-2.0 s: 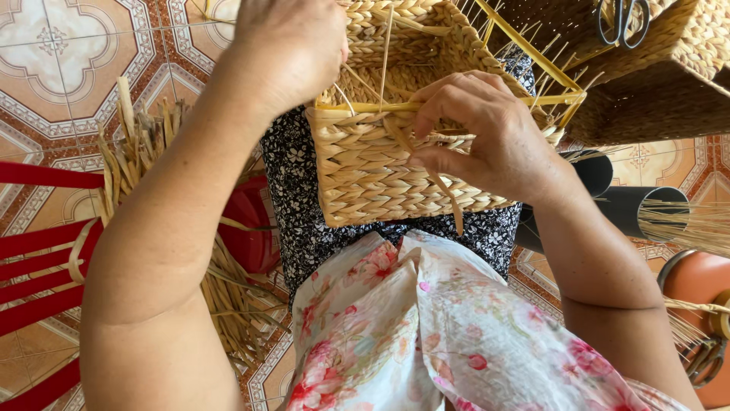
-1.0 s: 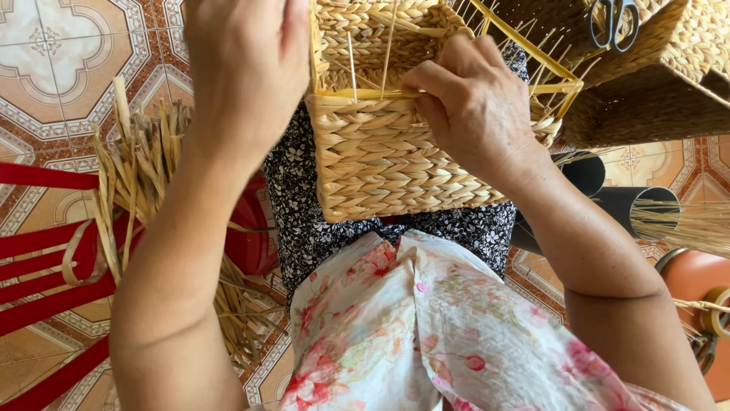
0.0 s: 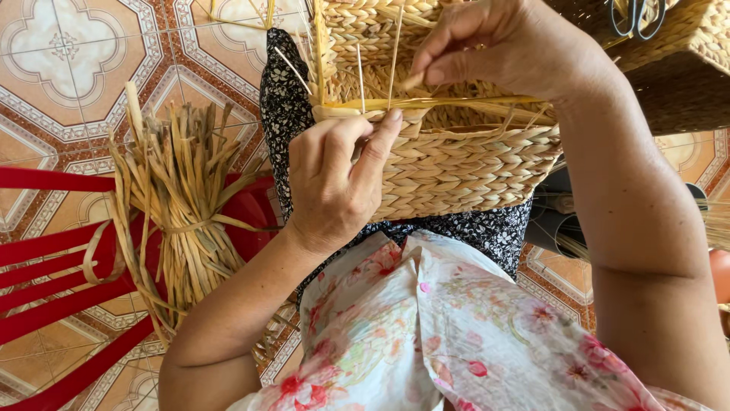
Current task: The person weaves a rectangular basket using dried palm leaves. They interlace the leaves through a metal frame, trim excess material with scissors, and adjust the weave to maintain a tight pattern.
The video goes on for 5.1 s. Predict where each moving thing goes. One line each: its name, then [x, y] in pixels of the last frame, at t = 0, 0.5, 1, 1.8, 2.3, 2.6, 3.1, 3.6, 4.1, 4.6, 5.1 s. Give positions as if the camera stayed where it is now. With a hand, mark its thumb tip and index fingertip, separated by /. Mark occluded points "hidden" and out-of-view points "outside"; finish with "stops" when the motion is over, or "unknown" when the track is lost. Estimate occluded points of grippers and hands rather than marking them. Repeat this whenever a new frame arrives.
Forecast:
dried palm leaf strand: [413, 82] [409, 117] [410, 119] [400, 155] [360, 138] [356, 150] [426, 125] [401, 117] [381, 116] [391, 114] [392, 103]
left hand: [378, 136]/[397, 108] [383, 139]/[397, 122] [383, 140]/[399, 127] [394, 192]/[377, 191] [378, 138]/[383, 131] [385, 156]/[384, 142] [389, 134]/[356, 103] [378, 116]/[366, 111] [350, 104]/[367, 106] [376, 110]/[392, 103] [379, 105]/[383, 97]
right hand: [426, 72]/[414, 66] [408, 99]/[396, 92] [405, 107]/[395, 104] [412, 92]/[397, 86] [398, 123]/[398, 91] [392, 139]/[404, 101] [448, 157]/[449, 145] [411, 146]/[408, 124] [395, 157]/[380, 123] [393, 146]/[392, 126] [391, 154]/[399, 125]

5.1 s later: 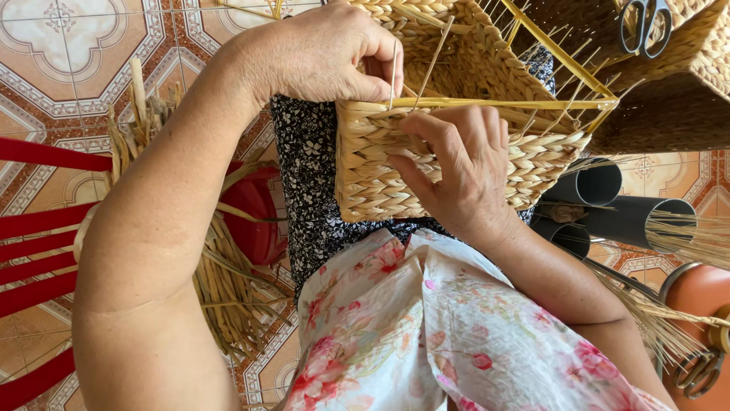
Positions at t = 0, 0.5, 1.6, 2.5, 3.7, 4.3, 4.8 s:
rectangular woven basket with yellow metal frame: [451, 110] [449, 107] [441, 75] [442, 89] [432, 103] [446, 97] [447, 91]
large black-handled scissors: [646, 19] [646, 19] [646, 19] [669, 53] [505, 91] [416, 190] [388, 170]
dried palm leaf strand: [401, 96] [394, 81] hidden hidden hidden hidden hidden
left hand: [389, 97]/[392, 89] [371, 70]/[353, 37] [390, 108]/[378, 81] [405, 68]/[385, 69] unknown
right hand: [399, 149]/[411, 119] [415, 99]/[427, 75] outside [648, 103]/[672, 30] [497, 145]/[517, 87] [445, 190]/[418, 154] [423, 160]/[399, 131]

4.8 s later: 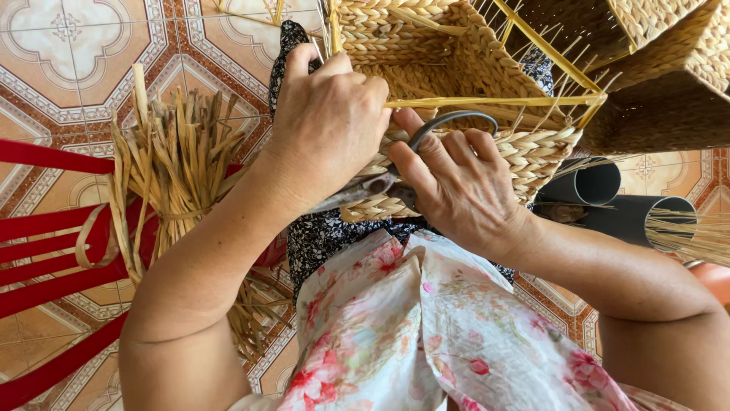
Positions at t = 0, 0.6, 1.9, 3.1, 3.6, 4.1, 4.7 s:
rectangular woven basket with yellow metal frame: [445, 108] [447, 110] [458, 112] [477, 98] [427, 104] [408, 97] [465, 90]
large black-handled scissors: [388, 183] [384, 183] [465, 75] [706, 55] [589, 55] [608, 82] [637, 124]
left hand: [386, 107]/[368, 112] [381, 108]/[378, 110] [302, 57]/[316, 52] [287, 55]/[282, 25] [286, 119]/[269, 90] [269, 123]/[252, 97] [527, 79]/[543, 44]
right hand: [421, 174]/[399, 147] [415, 175]/[395, 148] [445, 99]/[486, 67] [661, 24]/[683, 7] [584, 23]/[576, 29] unknown

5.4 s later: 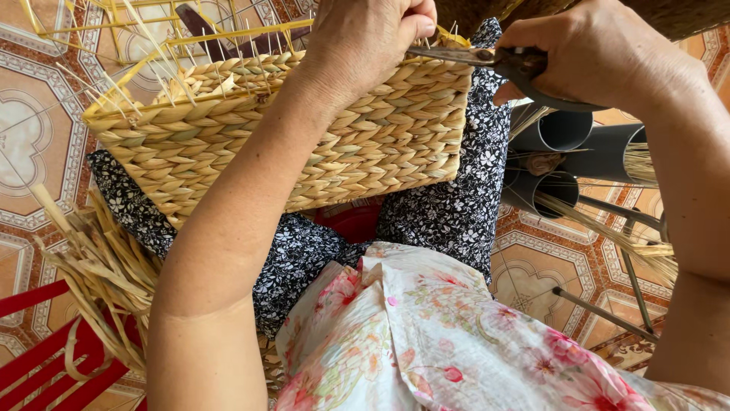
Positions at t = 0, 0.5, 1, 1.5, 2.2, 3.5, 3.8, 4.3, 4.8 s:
large black-handled scissors: [496, 59] [485, 56] [507, 54] [461, 56] [470, 50] [430, 47] [373, 69] [366, 74] [339, 69]
left hand: [437, 24]/[424, 31] [433, 19]/[416, 31] [375, 14]/[355, 15] [392, 30]/[381, 31] [342, 21]/[320, 22] [280, 25]/[269, 31] [302, 31]/[290, 33] unknown
right hand: [499, 95]/[508, 44] [495, 84]/[500, 40] [514, 89]/[529, 35] [456, 108]/[475, 41] [466, 95]/[485, 32] [420, 101]/[442, 37] [371, 119]/[393, 63] [370, 103]/[390, 71] [343, 118]/[362, 59]

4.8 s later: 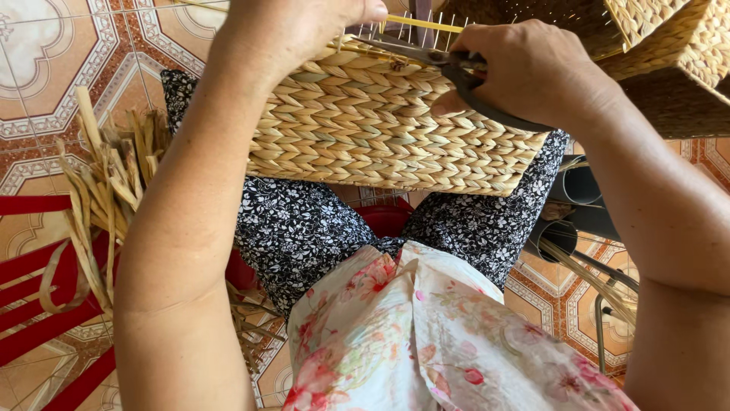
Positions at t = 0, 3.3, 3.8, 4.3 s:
large black-handled scissors: [445, 60] [359, 37] [357, 38] [400, 65]
right hand: [436, 108]/[466, 58] [361, 87]/[383, 34] [358, 73]/[380, 34] [388, 89]/[399, 53]

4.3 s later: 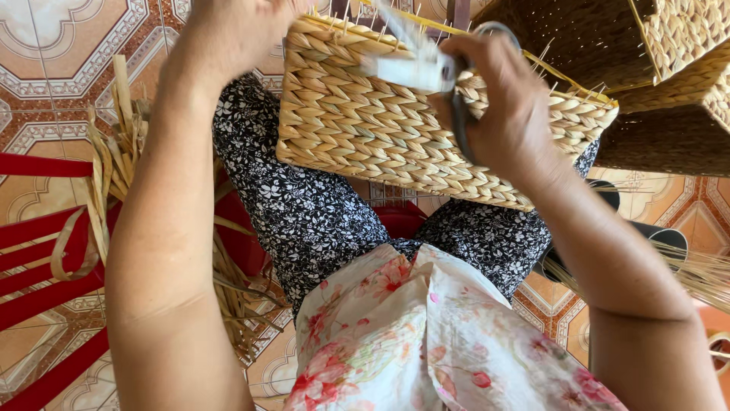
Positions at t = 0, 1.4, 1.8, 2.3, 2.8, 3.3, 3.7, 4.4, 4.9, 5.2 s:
rectangular woven basket with yellow metal frame: [433, 108] [439, 110] [445, 109] [439, 107] [418, 105] [416, 100] [413, 97] [414, 92] [408, 100] [415, 98]
large black-handled scissors: [445, 71] [432, 159] [421, 158] [411, 149] [478, 166] [470, 138] [534, 164] [524, 156] [620, 162] [627, 132]
right hand: [429, 94]/[446, 59] [422, 168]/[441, 130] [437, 159]/[431, 129] [417, 153]/[424, 115] [472, 170]/[493, 133] [459, 164]/[490, 110] [520, 164]/[555, 131] [512, 170]/[545, 122] [587, 185]/[627, 155] [604, 164]/[637, 129]

